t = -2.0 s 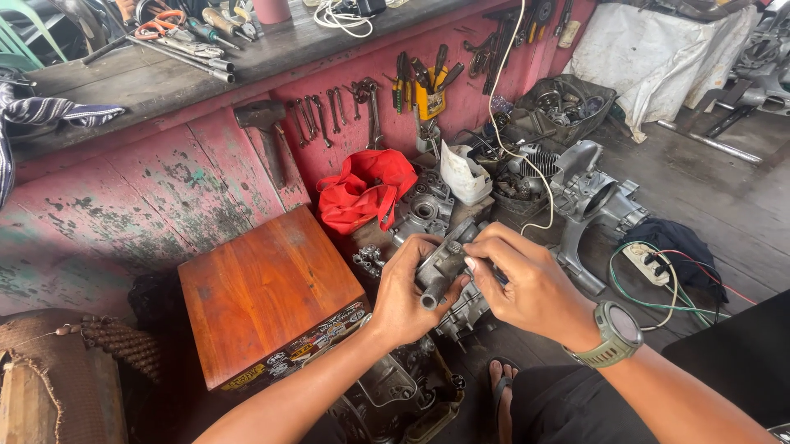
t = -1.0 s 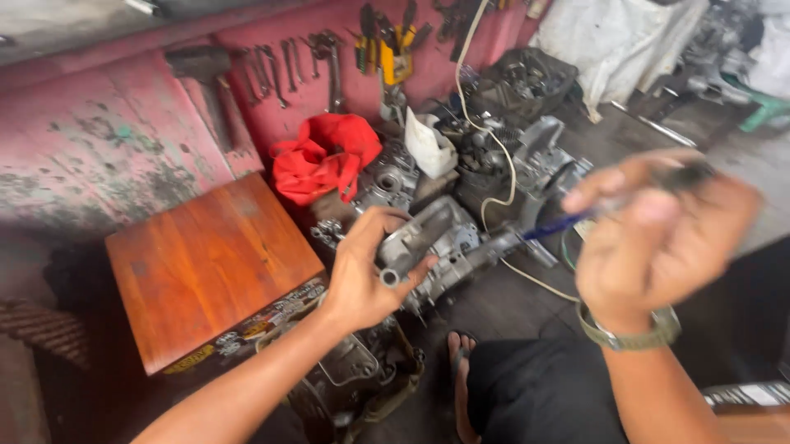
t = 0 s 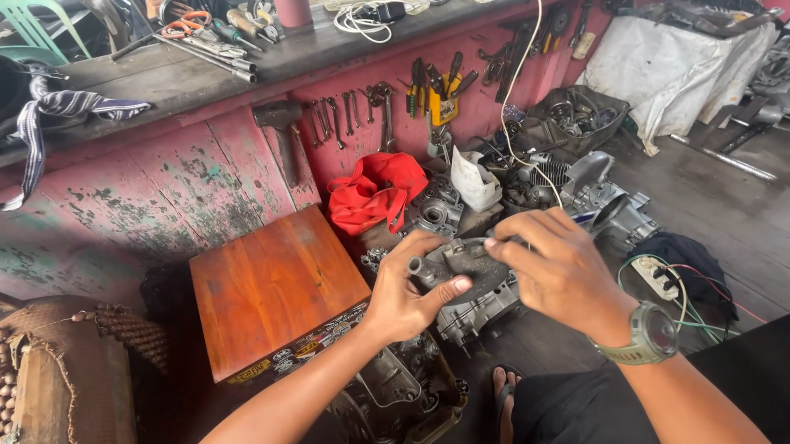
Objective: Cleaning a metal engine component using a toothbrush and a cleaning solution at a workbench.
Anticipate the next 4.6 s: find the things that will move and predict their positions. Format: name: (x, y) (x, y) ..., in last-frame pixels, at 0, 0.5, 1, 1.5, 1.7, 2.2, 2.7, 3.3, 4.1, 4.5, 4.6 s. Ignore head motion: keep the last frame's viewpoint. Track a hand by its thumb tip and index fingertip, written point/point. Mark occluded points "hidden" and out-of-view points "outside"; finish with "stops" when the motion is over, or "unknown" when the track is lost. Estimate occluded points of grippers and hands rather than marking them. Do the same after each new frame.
blue and white toothbrush: (494, 243) (508, 237) (495, 247) (566, 216) (574, 212) (573, 228) (571, 237) (574, 236) (574, 243) (580, 245) (577, 253)
left hand: (468, 278)/(455, 247) (474, 280)/(459, 250) (479, 281)/(458, 248) (472, 277)/(455, 246) (471, 274)/(454, 247) (479, 278)/(460, 262) (483, 282)/(459, 264) (484, 286)/(462, 265) (475, 287)/(459, 271) stops
right hand: (522, 242)/(505, 265) (531, 235)/(515, 256) (515, 247)/(493, 264) (580, 217)/(599, 216) (572, 211)/(581, 197) (508, 238)/(540, 220) (495, 244)/(495, 235) (499, 248)/(494, 243) stops

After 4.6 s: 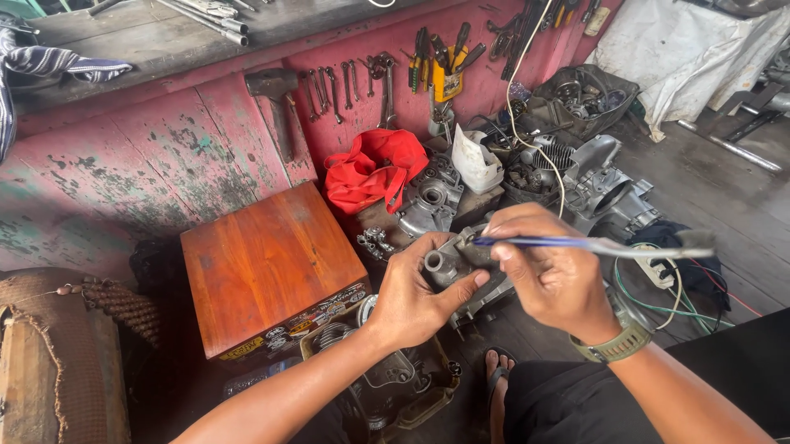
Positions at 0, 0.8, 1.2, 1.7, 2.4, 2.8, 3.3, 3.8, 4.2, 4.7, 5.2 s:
round gray metal engine cover: (462, 255) (476, 251) (473, 251) (472, 252) (468, 248) (466, 242) stops
blue and white toothbrush: (590, 245) (532, 225) (520, 232) (514, 230) (520, 223) (512, 229) (509, 219) (500, 228) (500, 247) (509, 237) (497, 236)
left hand: (478, 274)/(461, 259) (476, 273)/(456, 257) (476, 273)/(458, 251) (474, 270)/(457, 252) (469, 264)/(447, 252) (469, 265)/(448, 250) (467, 263)/(447, 248) (468, 267)/(448, 250) (465, 261)/(447, 242) stops
right hand: (503, 239)/(496, 233) (532, 225)/(529, 223) (526, 223)/(564, 243) (522, 231)/(554, 238) (521, 229)/(527, 219) (512, 227)/(495, 230) (511, 227)/(503, 217) (500, 238)/(501, 243) (495, 251)/(496, 252) (501, 248)/(508, 248) (497, 248)/(501, 255)

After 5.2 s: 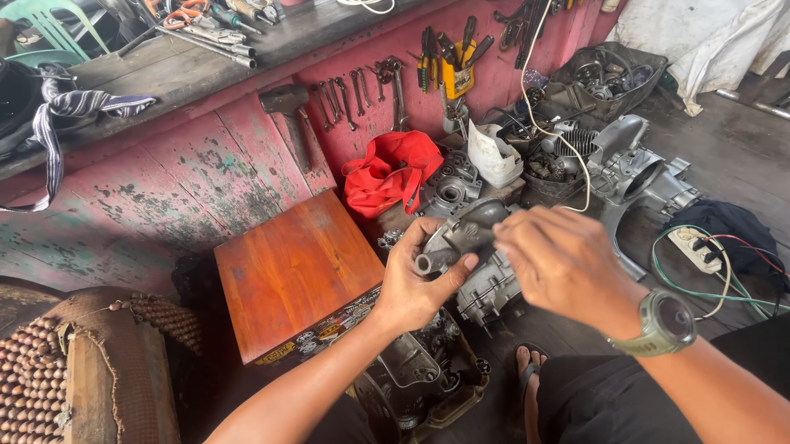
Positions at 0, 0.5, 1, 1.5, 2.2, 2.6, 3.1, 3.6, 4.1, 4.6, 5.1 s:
round gray metal engine cover: (465, 237) (467, 239) (469, 241) (464, 241) (472, 243) (455, 240) (453, 234) (455, 238) (454, 239) (452, 234) (450, 234)
blue and white toothbrush: (499, 231) (533, 217) (540, 209) (529, 221) (523, 216) (567, 186) (561, 195) (559, 212) (576, 200) (568, 208) (562, 211)
left hand: (473, 259)/(456, 241) (478, 265)/(458, 245) (479, 268)/(458, 248) (476, 266)/(456, 247) (466, 262)/(454, 239) (411, 232)/(409, 219) (402, 221)/(406, 211) (409, 226)/(412, 219) (407, 226)/(412, 214) (407, 222)/(413, 213) (409, 220)/(419, 208)
right hand: (499, 243)/(505, 249) (541, 225)/(511, 246) (557, 221)/(523, 233) (543, 227)/(508, 240) (548, 218)/(522, 229) (575, 187)/(569, 185) (559, 198)/(552, 188) (555, 210)/(542, 208) (573, 198)/(564, 199) (557, 209)/(551, 207) (547, 213)/(540, 210)

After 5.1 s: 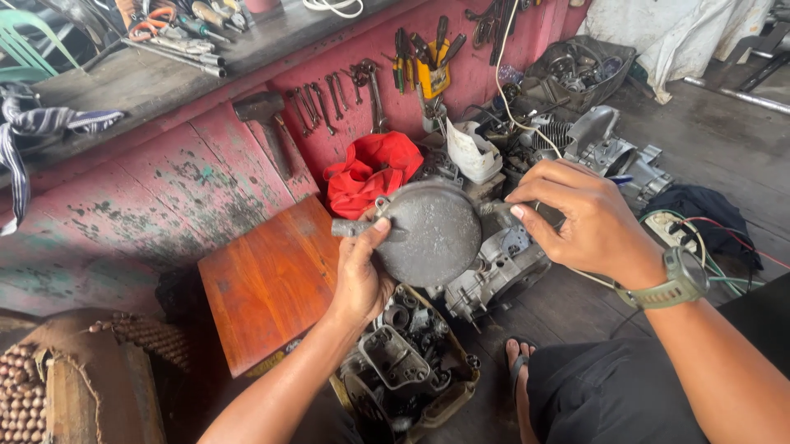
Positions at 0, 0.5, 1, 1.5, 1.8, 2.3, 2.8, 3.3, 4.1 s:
round gray metal engine cover: (426, 233) (424, 233) (423, 234) (429, 240) (429, 239) (433, 243) (431, 241) (431, 245) (438, 251)
blue and white toothbrush: (531, 205) (528, 207) (524, 210) (544, 182) (522, 209) (525, 213) (522, 216) (521, 219) (509, 222)
left hand: (384, 222)/(394, 210) (379, 220)/(390, 213) (378, 220)/(389, 213) (382, 223)/(391, 214) (383, 223)/(391, 214) (392, 229)/(405, 237) (390, 223)/(402, 237) (391, 219)/(405, 233) (399, 226)/(412, 239)
right hand: (516, 207)/(510, 205) (516, 207)/(511, 206) (513, 214)/(517, 223) (546, 179)/(532, 181) (520, 210)/(508, 224) (518, 210)/(518, 235) (516, 214)/(510, 234) (518, 213)/(504, 225) (510, 220)/(499, 228)

